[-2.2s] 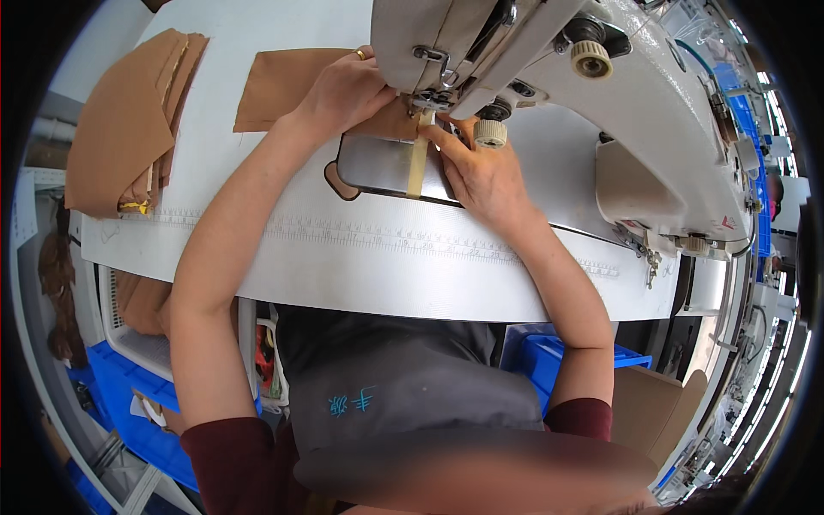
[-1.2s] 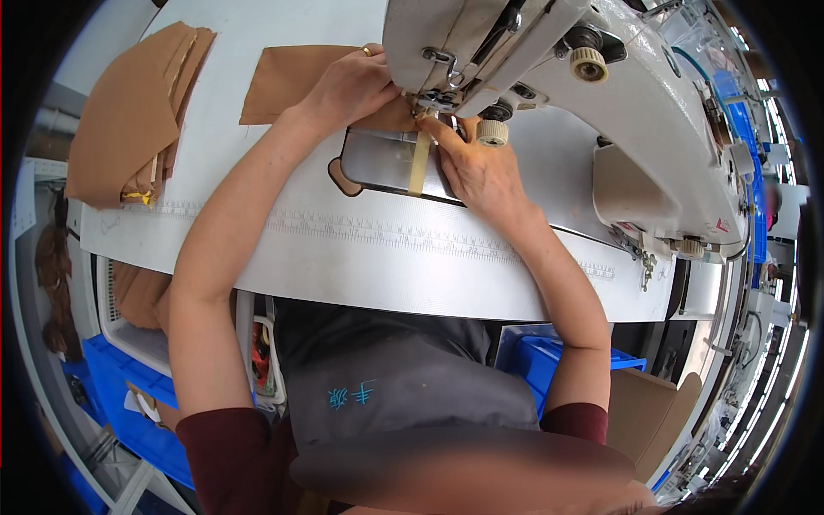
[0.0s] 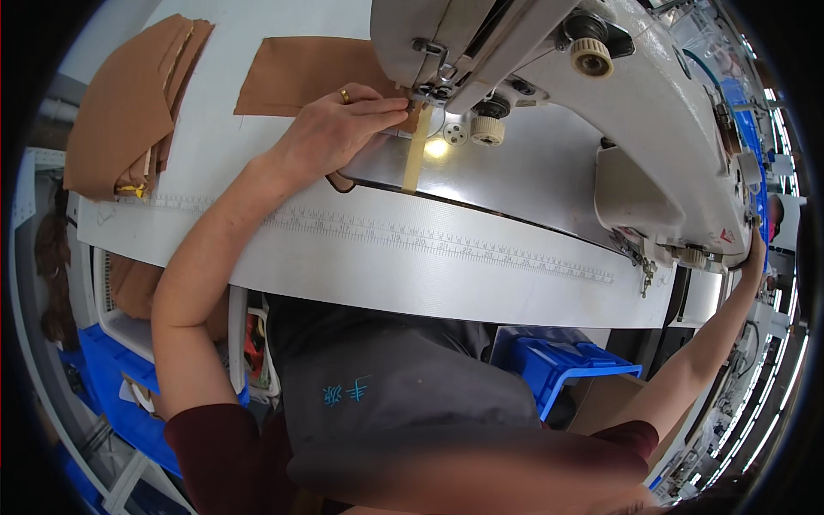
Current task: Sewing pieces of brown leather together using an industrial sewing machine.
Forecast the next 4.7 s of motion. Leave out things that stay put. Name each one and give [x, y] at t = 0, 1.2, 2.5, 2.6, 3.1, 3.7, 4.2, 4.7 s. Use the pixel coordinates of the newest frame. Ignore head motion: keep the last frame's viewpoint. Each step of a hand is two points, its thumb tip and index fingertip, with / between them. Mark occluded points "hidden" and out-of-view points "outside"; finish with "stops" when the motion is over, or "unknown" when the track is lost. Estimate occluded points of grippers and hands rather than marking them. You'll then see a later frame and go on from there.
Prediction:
brown leather piece: [322, 75] [267, 42] [190, 319] [190, 319] [190, 319] hidden hidden hidden
brown leather piece: [121, 109] [121, 109] [113, 112] [168, 117] [318, 202] [321, 175] [330, 168] [330, 168]
left hand: [382, 134]/[400, 114] [242, 12]/[252, 10] [147, 113]/[155, 97] [203, 163]/[206, 135] [338, 306]/[344, 277] [338, 144]/[329, 134] [353, 130]/[336, 121] [353, 131]/[334, 124]
right hand: [754, 219]/[743, 221] [528, 174]/[533, 150] [534, 173]/[537, 155] [512, 189]/[517, 163] [397, 261]/[394, 219] [415, 219]/[411, 195] [421, 219]/[418, 199] [439, 199]/[432, 174]

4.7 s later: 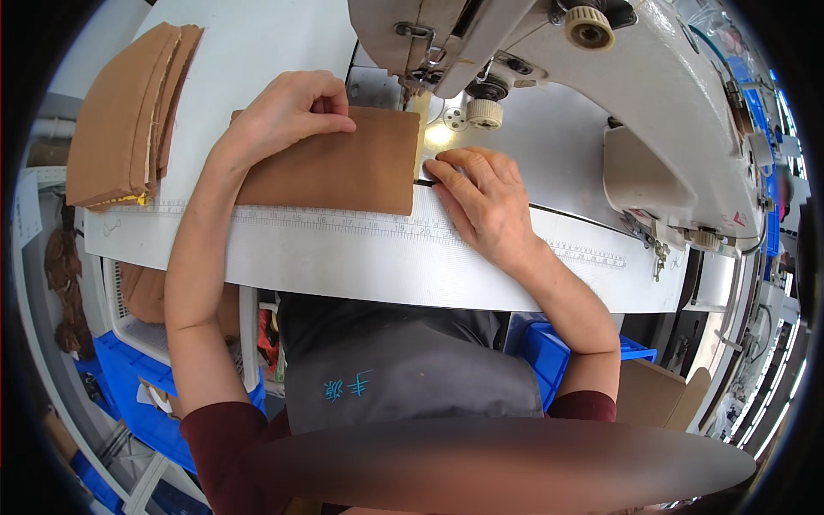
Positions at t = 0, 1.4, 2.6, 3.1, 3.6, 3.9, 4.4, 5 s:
brown leather piece: [332, 162] [306, 127] [301, 94] [299, 59] [299, 57] [297, 56] [271, 189] [316, 184]
left hand: [350, 124]/[331, 118] [385, 130]/[396, 103] [388, 100]/[396, 80] [390, 59]/[394, 51] [381, 66]/[385, 50] [371, 58]/[374, 42] [249, 189]/[239, 171] [322, 162]/[333, 99]
right hand: [443, 188]/[434, 163] [441, 154]/[413, 124] [443, 163]/[412, 141] [443, 126]/[423, 100] [443, 134]/[429, 108] [439, 135]/[430, 112] [439, 132]/[438, 109] outside

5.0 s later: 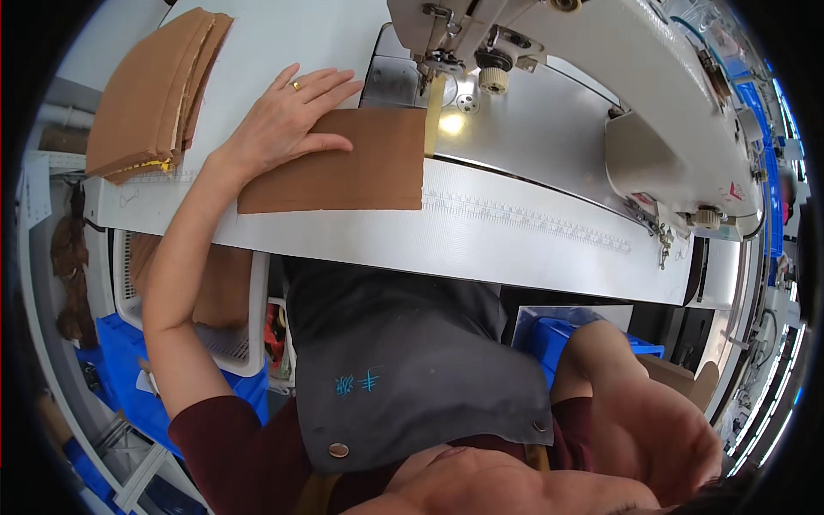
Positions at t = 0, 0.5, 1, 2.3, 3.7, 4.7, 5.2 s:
brown leather piece: [335, 162] [337, 157] [333, 160] [330, 113] [324, 54] [303, 114] [223, 281]
left hand: [342, 141]/[355, 83] [386, 166]/[397, 118] [396, 152]/[406, 124] [403, 111]/[418, 87] [411, 53]/[412, 48] [306, 69]/[302, 68] [218, 256]/[209, 249]

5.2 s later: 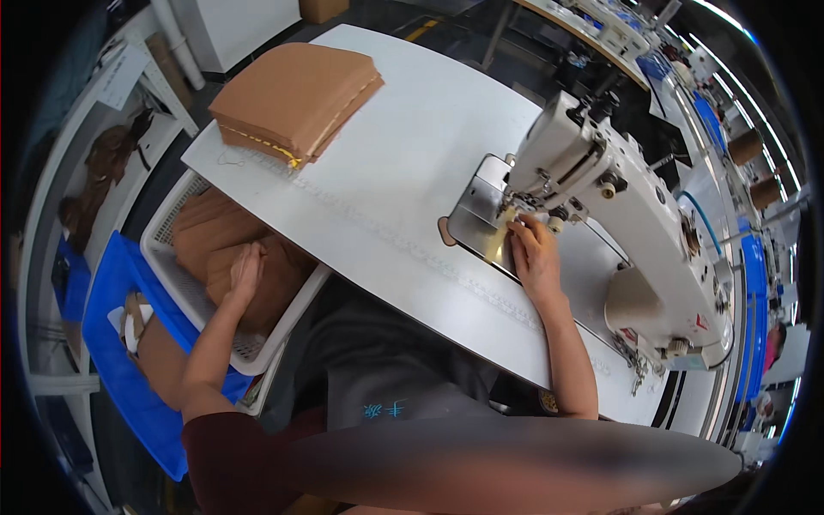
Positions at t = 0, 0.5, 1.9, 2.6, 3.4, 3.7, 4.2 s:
brown leather piece: [290, 93] [300, 102] [428, 229] [426, 228] [419, 229] [412, 238] [398, 252]
left hand: [263, 261]/[259, 251] [299, 101]/[295, 102] [409, 250]/[415, 244] [462, 204]/[449, 199] [428, 293]/[430, 291] [404, 303]/[410, 300] [324, 264]/[330, 266]
right hand: [515, 239]/[512, 227] [521, 239]/[518, 228] [483, 288]/[477, 265] [482, 287]/[480, 268] [491, 285]/[482, 258] [491, 281]/[482, 257] [466, 292]/[460, 266]

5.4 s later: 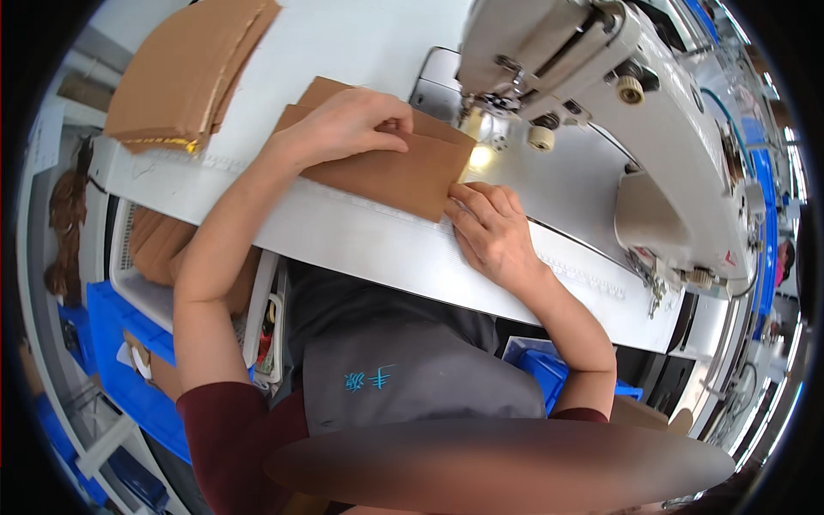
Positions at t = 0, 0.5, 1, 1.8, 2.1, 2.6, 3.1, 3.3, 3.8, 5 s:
brown leather piece: [380, 157] [375, 174] [377, 170] [378, 166] [376, 166] [363, 150] [369, 123] stops
left hand: [401, 145]/[394, 133] [400, 147]/[388, 139] [410, 139]/[387, 129] [413, 136]/[388, 126] [413, 137]/[389, 127] [421, 171]/[439, 147] [433, 144]/[452, 125] [433, 142]/[450, 121] [435, 143]/[450, 122] [435, 153]/[455, 126]
right hand: [463, 222]/[452, 200] [461, 224]/[454, 202] [466, 220]/[458, 199] [470, 204]/[453, 172] [471, 204]/[451, 171] [471, 202]/[456, 167] [481, 177]/[464, 146] [483, 174]/[464, 143] [483, 175]/[465, 141] [746, 298]/[744, 285]

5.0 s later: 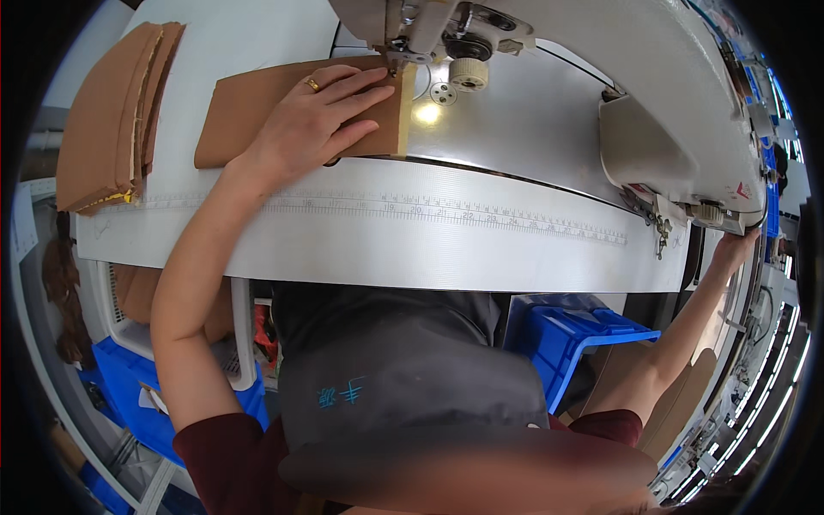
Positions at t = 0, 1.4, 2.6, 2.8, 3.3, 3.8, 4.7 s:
brown leather piece: [294, 111] [276, 179] [298, 245] [298, 254] [291, 258] [267, 258] [269, 262]
left hand: [371, 124]/[387, 88] [323, 133]/[315, 113] [350, 200]/[336, 197] [356, 207]/[342, 205] [355, 206]/[338, 205] [316, 208]/[330, 200] [309, 209]/[311, 209]
right hand: [758, 228]/[753, 214] [801, 213]/[796, 195] [395, 183]/[385, 169] [400, 188]/[392, 175] [432, 192]/[453, 200] [528, 108]/[523, 140] [402, 183]/[424, 185]

